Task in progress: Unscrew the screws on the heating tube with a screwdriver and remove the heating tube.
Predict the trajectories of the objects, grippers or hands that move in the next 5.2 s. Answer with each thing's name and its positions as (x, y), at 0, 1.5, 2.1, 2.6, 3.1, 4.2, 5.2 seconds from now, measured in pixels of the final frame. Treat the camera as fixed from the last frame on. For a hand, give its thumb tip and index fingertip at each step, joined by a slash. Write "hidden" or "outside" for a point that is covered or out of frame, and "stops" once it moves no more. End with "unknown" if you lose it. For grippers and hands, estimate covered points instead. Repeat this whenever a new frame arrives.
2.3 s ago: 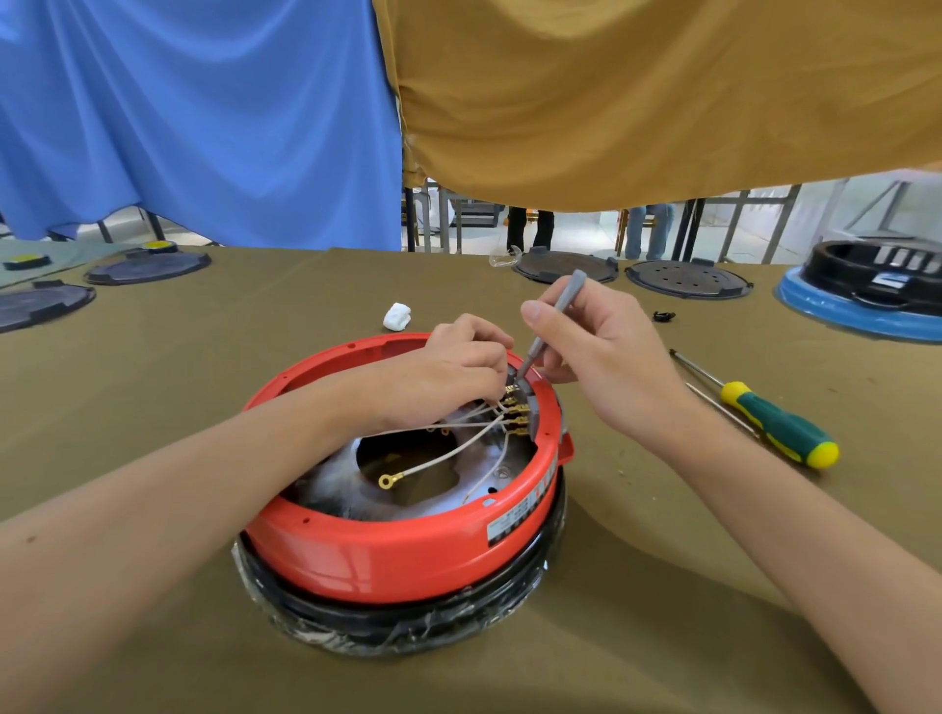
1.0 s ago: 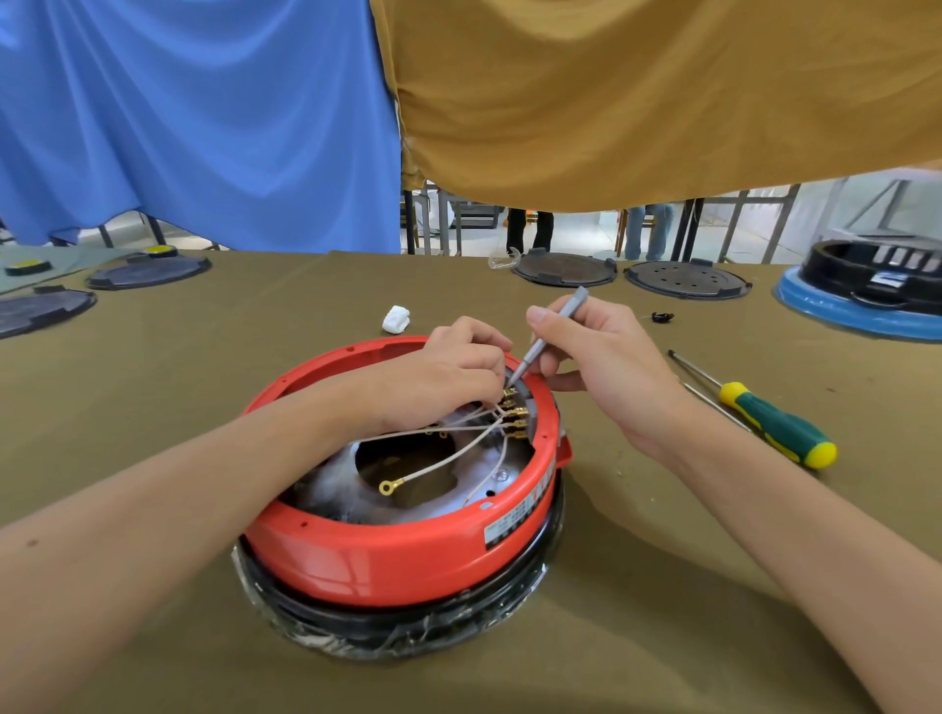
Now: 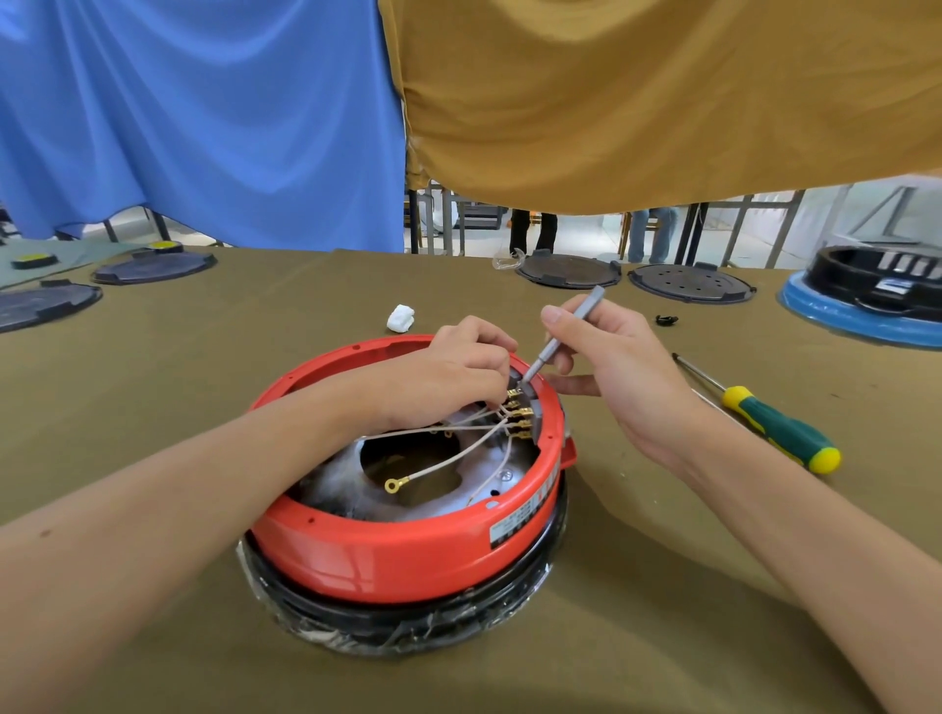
small grey screwdriver: (561, 337) (562, 342) (567, 338) (572, 329) (579, 322) (570, 332) (575, 328)
left hand: (498, 395)/(488, 404) (491, 389)/(480, 399) (479, 360)/(496, 361) (380, 351)/(445, 335) (364, 351)/(427, 327) (522, 390)/(517, 394) (522, 389)/(516, 393)
right hand: (542, 311)/(545, 335) (550, 308)/(552, 337) (554, 304)/(554, 334) (561, 298)/(556, 325) (570, 297)/(564, 317) (554, 302)/(561, 339) (559, 301)/(560, 333)

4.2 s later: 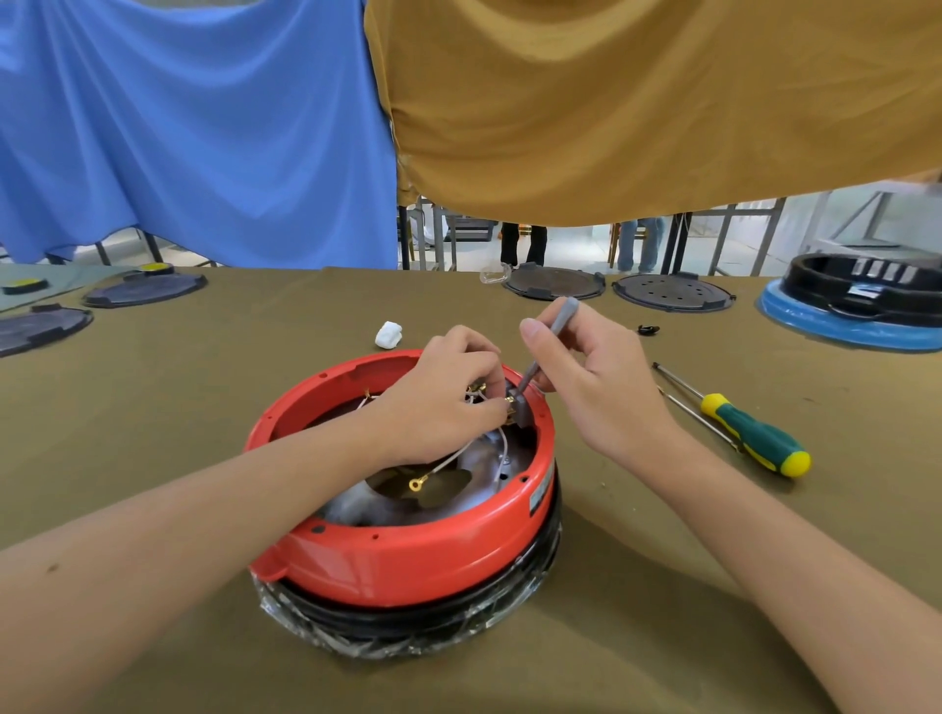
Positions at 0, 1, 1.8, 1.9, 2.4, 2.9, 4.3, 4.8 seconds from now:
small grey screwdriver: (545, 347) (550, 343) (543, 341) (548, 342) (519, 355) (532, 339) (533, 337) (543, 340)
right hand: (528, 319)/(537, 354) (534, 317)/(536, 348) (523, 316)/(531, 343) (530, 317)/(533, 340) (498, 338)/(518, 365) (510, 315)/(523, 342) (511, 317)/(520, 344) (523, 316)/(529, 344)

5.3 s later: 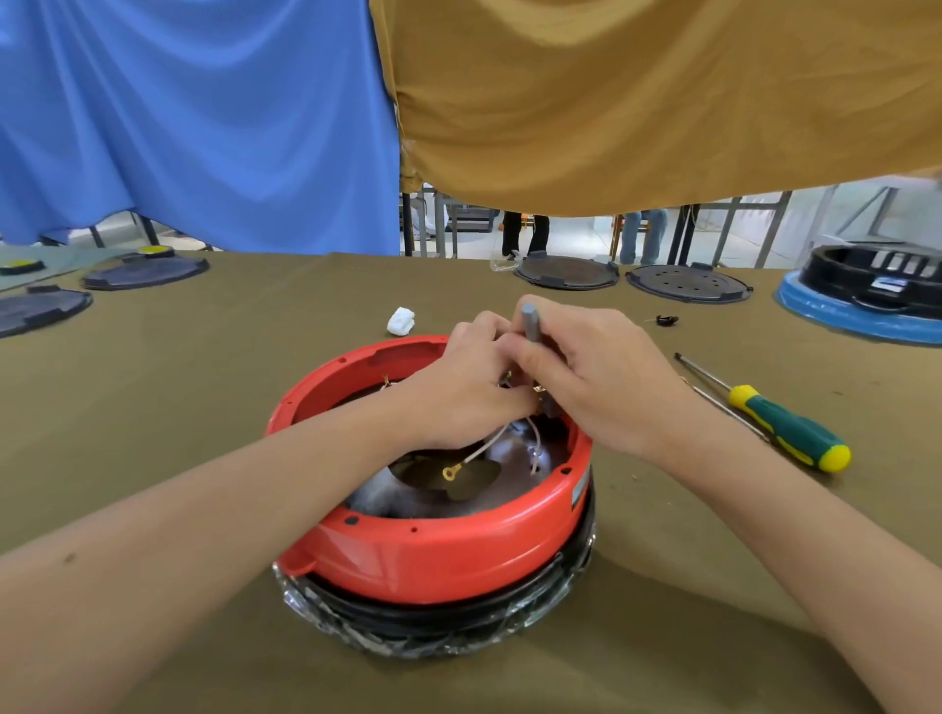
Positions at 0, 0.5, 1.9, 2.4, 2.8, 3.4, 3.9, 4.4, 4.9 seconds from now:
small grey screwdriver: (534, 342) (579, 330) (585, 332) (583, 333) (577, 331) (585, 327) (599, 294) (623, 285) (682, 309)
white wire with several brass terminals: (496, 436) (500, 438) (496, 433) (495, 434) (496, 433) (489, 433) (507, 313) (586, 278) (622, 300)
left hand: (532, 393)/(538, 386) (525, 397)/(519, 400) (523, 393)/(516, 402) (523, 393)/(517, 403) (523, 393)/(517, 401) (521, 395)/(515, 404) (520, 294)/(503, 311) (539, 297)/(550, 273) (497, 301)/(499, 281)
right hand: (507, 333)/(537, 353) (563, 299)/(564, 325) (571, 300)/(569, 332) (570, 305)/(564, 330) (560, 301)/(564, 331) (573, 293)/(571, 325) (586, 276)/(565, 300) (589, 289)/(587, 278) (647, 292)/(637, 297)

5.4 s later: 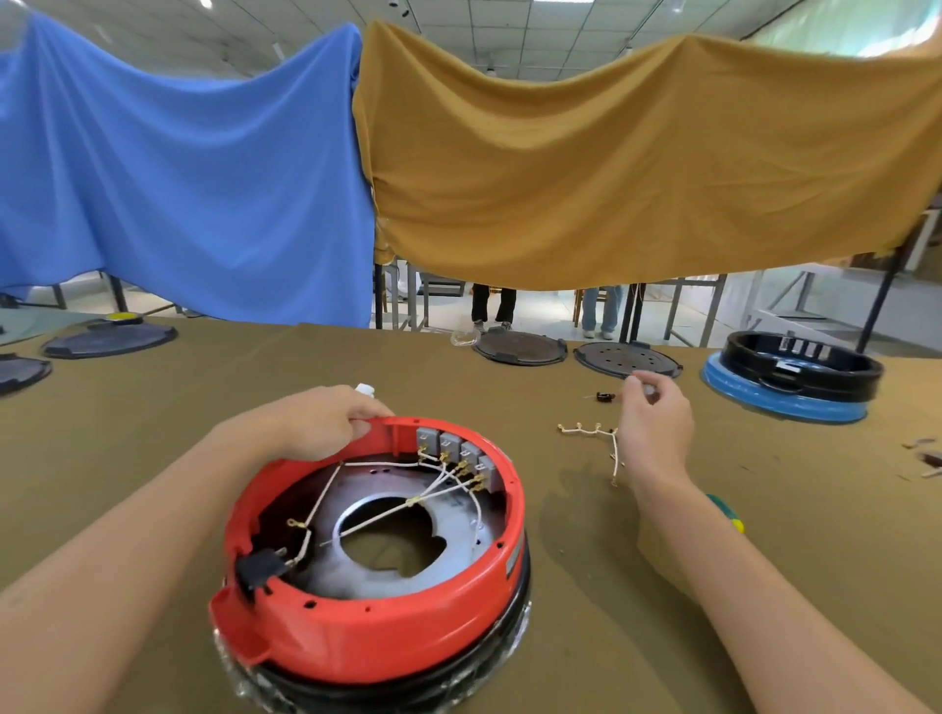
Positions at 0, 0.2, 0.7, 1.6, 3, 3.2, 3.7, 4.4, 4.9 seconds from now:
red and black round cooker base: (378, 567) (417, 559) (429, 558) (457, 570) (458, 583) (455, 583) (460, 585) (461, 583) (456, 592)
small grey screwdriver: (648, 389) (671, 378) (521, 408) (541, 400) (545, 413) (542, 414) (541, 417) (540, 419) (553, 429)
left hand: (366, 423)/(399, 424) (381, 429)/(407, 430) (367, 440)/(397, 424) (375, 450)/(406, 419) (401, 463)/(422, 430) (416, 441)/(439, 436) (444, 433)/(462, 444) (441, 426)/(453, 418) (515, 478)/(504, 474)
right hand: (634, 379)/(633, 369) (665, 374)/(654, 365) (497, 443)/(493, 399) (520, 431)/(514, 396) (531, 442)/(519, 413) (526, 444)/(515, 412) (526, 447)/(514, 419) (525, 446)/(514, 421) (530, 444)/(524, 425)

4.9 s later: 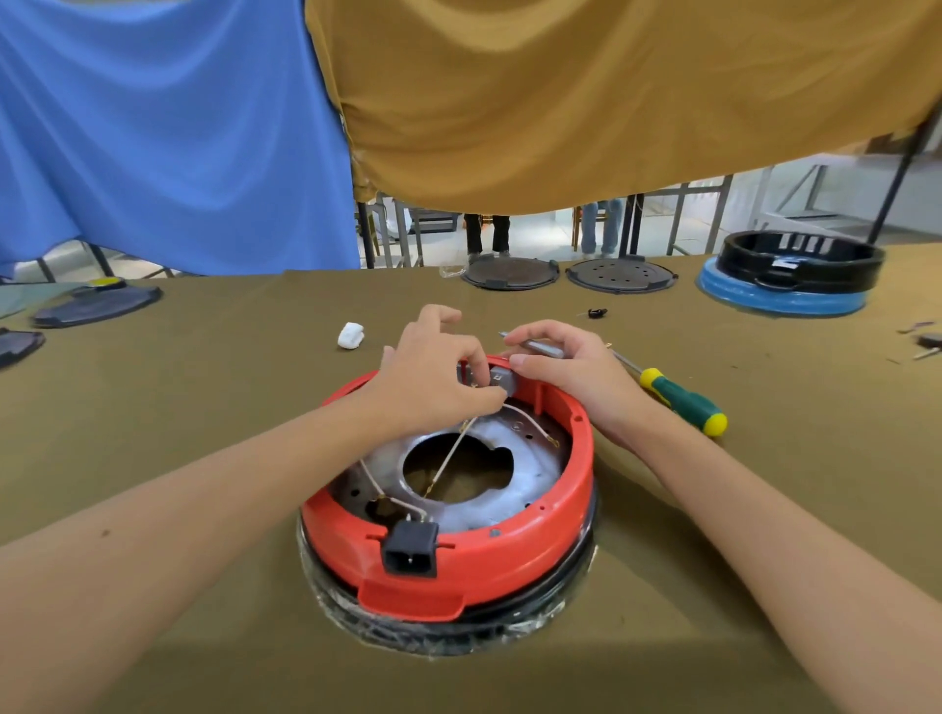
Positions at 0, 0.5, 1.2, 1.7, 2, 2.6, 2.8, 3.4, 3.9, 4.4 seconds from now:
right hand: (513, 361)/(507, 343) (522, 346)/(506, 336) (528, 316)/(545, 345) (517, 327)/(538, 353) (511, 328)/(532, 353) (507, 332)/(528, 355) (507, 332)/(529, 354) (512, 332)/(529, 357) stops

